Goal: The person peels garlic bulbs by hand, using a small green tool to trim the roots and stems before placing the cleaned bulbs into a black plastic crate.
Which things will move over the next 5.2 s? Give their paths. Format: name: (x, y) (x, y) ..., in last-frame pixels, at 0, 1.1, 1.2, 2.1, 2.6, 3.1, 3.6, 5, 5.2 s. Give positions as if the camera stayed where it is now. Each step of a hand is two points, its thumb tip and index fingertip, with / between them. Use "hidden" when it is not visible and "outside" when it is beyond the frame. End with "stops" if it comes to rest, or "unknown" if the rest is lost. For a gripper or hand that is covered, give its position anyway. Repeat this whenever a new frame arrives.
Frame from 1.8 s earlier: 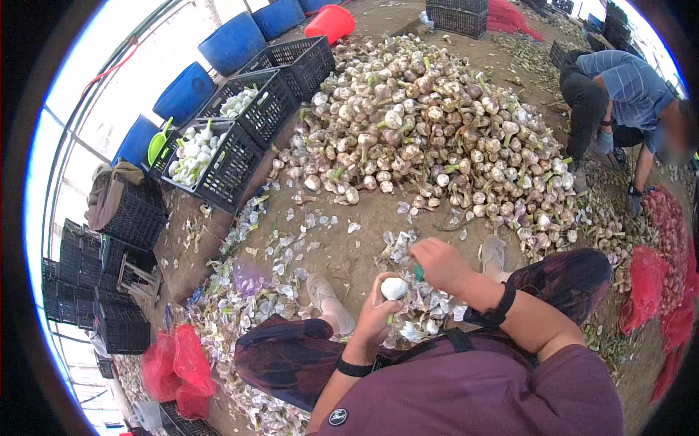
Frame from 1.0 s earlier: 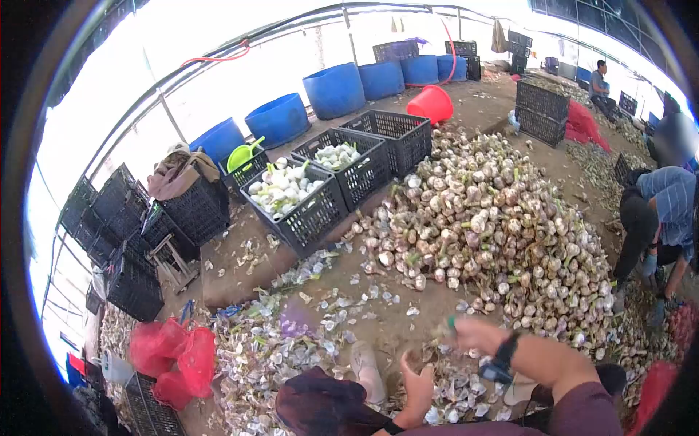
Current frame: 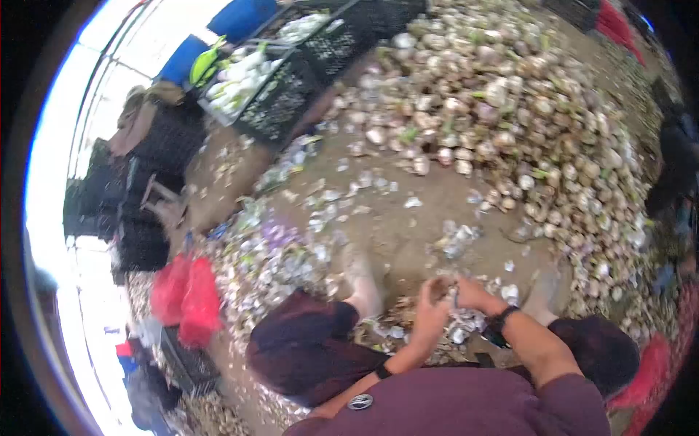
small green trimming tool: (455, 296) (479, 334) (480, 335) (493, 338) (490, 345) (465, 360) (493, 331) hidden (489, 334)
garlic bulb: (444, 287) (453, 324) (453, 325) (457, 329) (456, 338) (442, 323) (442, 328) (446, 342) (442, 334)
left hand: (451, 300)/(442, 277) (459, 342)/(450, 309) (458, 341)/(452, 309) (446, 338)/(462, 312) (441, 352)/(454, 316) (432, 330)/(447, 312) (432, 329)/(447, 317) (454, 361)/(456, 325) (455, 352)/(452, 316)
right hand: (454, 295)/(453, 283) (467, 324)/(477, 319) (468, 325)/(478, 319) (480, 328)/(480, 326) (484, 332)/(491, 309) (471, 348)/(469, 342) (503, 323)/(505, 307) (498, 321)/(495, 310) (485, 331)/(485, 318)

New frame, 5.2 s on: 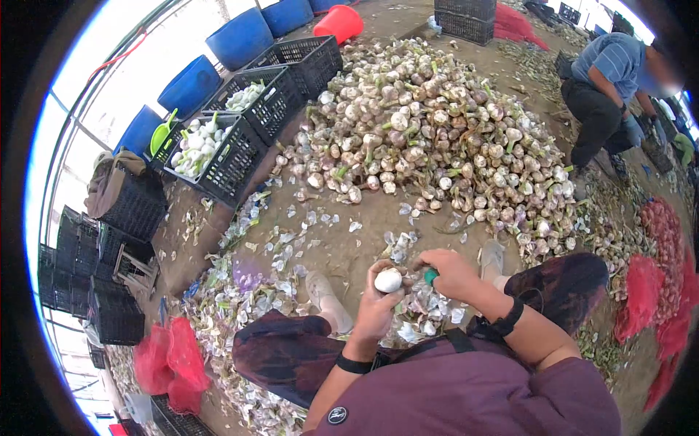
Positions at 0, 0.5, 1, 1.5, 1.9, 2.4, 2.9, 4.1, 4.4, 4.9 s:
small green trimming tool: (429, 276) (408, 275) (284, 174) (457, 233) (450, 237) (434, 246) (408, 263) (418, 271) (421, 271) (433, 269)
garlic bulb: (388, 280) (390, 274) (250, 59) hidden hidden hidden hidden hidden hidden hidden
garlic bulb: hidden hidden hidden hidden hidden (400, 254) (385, 267) (393, 269) (399, 264) (403, 275)
left hand: (404, 292)/(390, 265) (395, 287)/(371, 263) (369, 277)/(344, 265) (401, 268)/(386, 257) (409, 265)/(399, 256) (403, 267)/(392, 245) (396, 283)/(375, 254) (377, 271)/(388, 259) (386, 270)/(400, 264) (397, 279)/(397, 255)
right hand: (424, 273)/(420, 264) (397, 275)/(393, 269) (290, 176)/(281, 168) (460, 236)/(457, 225) (459, 209)/(461, 212) (421, 245)/(418, 241) (391, 256)/(393, 263) (406, 263)/(405, 258) (413, 267)/(413, 256) (418, 272)/(419, 267)

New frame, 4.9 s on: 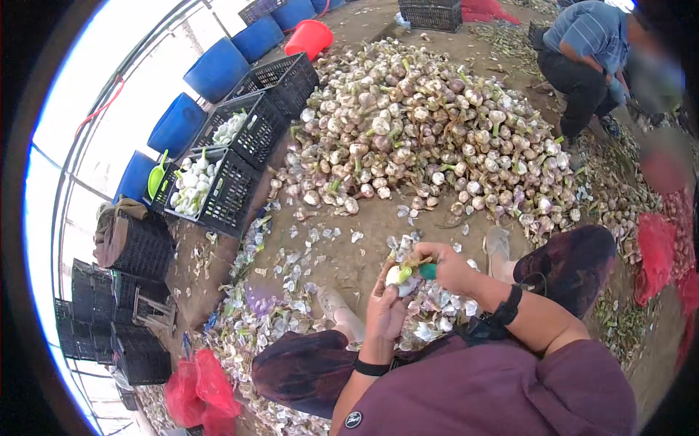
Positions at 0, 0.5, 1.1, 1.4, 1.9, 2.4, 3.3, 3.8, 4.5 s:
small green trimming tool: (427, 270) (425, 278) (440, 252) (405, 285) (409, 260) (408, 296) (429, 262) (411, 288) (326, 248)
garlic bulb: (400, 280) (396, 282) (390, 289) (382, 287) (400, 295) (390, 289) (401, 291) (407, 275) (213, 109)
left hand: (393, 285)/(392, 261) (393, 294)/(389, 261) (381, 297)/(384, 274) (368, 283)/(387, 276) (406, 307)/(404, 284) (404, 296)/(386, 274) (407, 303)/(387, 274) (400, 305)/(400, 288) (365, 280)/(349, 268)
right hand: (413, 275)/(413, 271) (419, 275)/(414, 268) (431, 239)/(425, 226) (403, 279)/(397, 271) (412, 250)/(407, 243) (406, 290)/(395, 279) (436, 256)/(433, 252) (399, 286)/(394, 266) (322, 245)/(322, 241)

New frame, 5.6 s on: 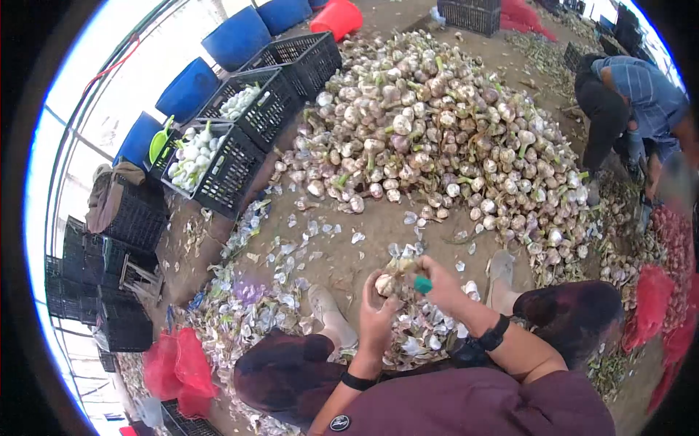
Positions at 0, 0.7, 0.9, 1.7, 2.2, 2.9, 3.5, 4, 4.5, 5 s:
small green trimming tool: (422, 283) (413, 310) (413, 307) (410, 303) (416, 309) (403, 306) (415, 302) (408, 315) (427, 298) (400, 325)
garlic bulb: (387, 284) (384, 310) (383, 308) (384, 302) (380, 304) (380, 303) (379, 307) (379, 303) (375, 310) (384, 318)
left hand: (397, 295)/(380, 273) (387, 319)/(380, 292) (375, 314)/(380, 294) (386, 319)/(370, 293) (377, 314)/(369, 294) (375, 310)/(381, 299) (365, 304)/(393, 308) (365, 309)/(381, 294) (364, 316)/(380, 305) (382, 316)/(382, 305)
right hand: (407, 275)/(407, 276) (394, 307)/(394, 304) (396, 302)/(396, 298) (399, 302)/(401, 298) (402, 303)/(402, 293) (399, 300)/(402, 291) (399, 304)/(395, 295) (396, 309)/(394, 303) (430, 301)/(421, 282) (402, 316)/(395, 310)

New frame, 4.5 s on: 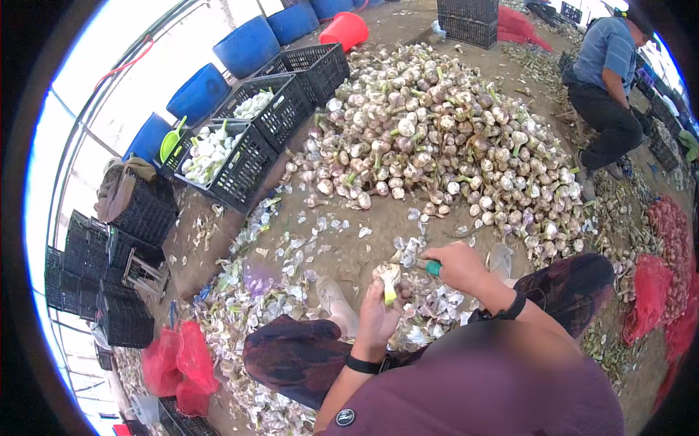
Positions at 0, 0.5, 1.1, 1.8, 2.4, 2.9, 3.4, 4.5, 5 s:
small green trimming tool: (433, 267) (410, 285) (424, 277) (421, 280) (418, 281) (268, 116) hidden (437, 266) (430, 266)
garlic bulb: (387, 276) (395, 284) (394, 282) (404, 292) (403, 284) (224, 67) hidden hidden hidden
left hand: (376, 280)/(391, 272) (393, 282)/(392, 273) (397, 281)/(399, 278) (416, 303)/(408, 282) (406, 293)/(382, 260) (386, 273)/(361, 258) (416, 269)/(404, 252) (421, 273)/(405, 248) (418, 280)/(404, 256)
right hand: (435, 269)/(427, 253) (412, 277)/(405, 271) (420, 271)/(413, 263) (437, 263)/(432, 255) (408, 283)/(404, 275) (263, 117)/(268, 131) (485, 248)/(486, 244) (425, 257)/(427, 256) (417, 259)/(418, 258)

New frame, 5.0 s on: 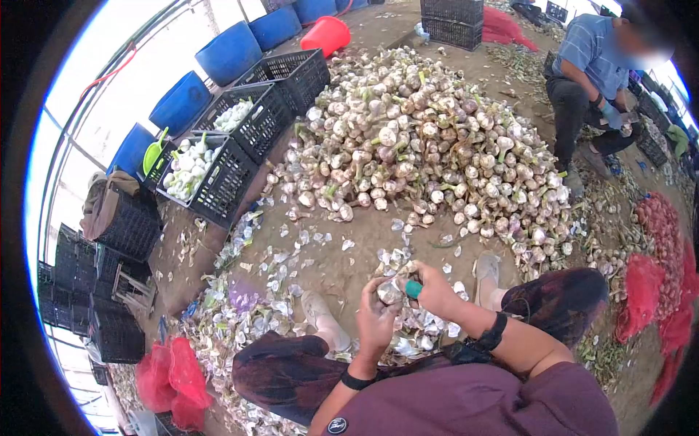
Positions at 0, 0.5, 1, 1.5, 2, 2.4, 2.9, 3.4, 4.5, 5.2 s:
small green trimming tool: (412, 288) (418, 300) (426, 275) (404, 301) (396, 306) (400, 308) (410, 308) (415, 293) (418, 294) (414, 311)
garlic bulb: (389, 292) (388, 292) (392, 301) (378, 295) (378, 299) (374, 297) (390, 305) stops
left hand: (400, 303)/(385, 278) (394, 298)/(385, 279) (390, 314)/(388, 287) (367, 299)/(372, 284) (367, 300)/(376, 291) (367, 300)/(372, 291) (379, 303)/(388, 295) (378, 302)/(387, 292) (399, 320)/(390, 296) (396, 320)/(393, 295)
right hand: (398, 282)/(400, 279) (410, 292)/(409, 283) (411, 269)/(410, 262) (399, 293)/(393, 280) (399, 299)/(393, 290) (400, 303)/(393, 294) (410, 298)/(406, 290) (411, 286)/(407, 276) (424, 291)/(420, 286) (413, 302)/(401, 293)

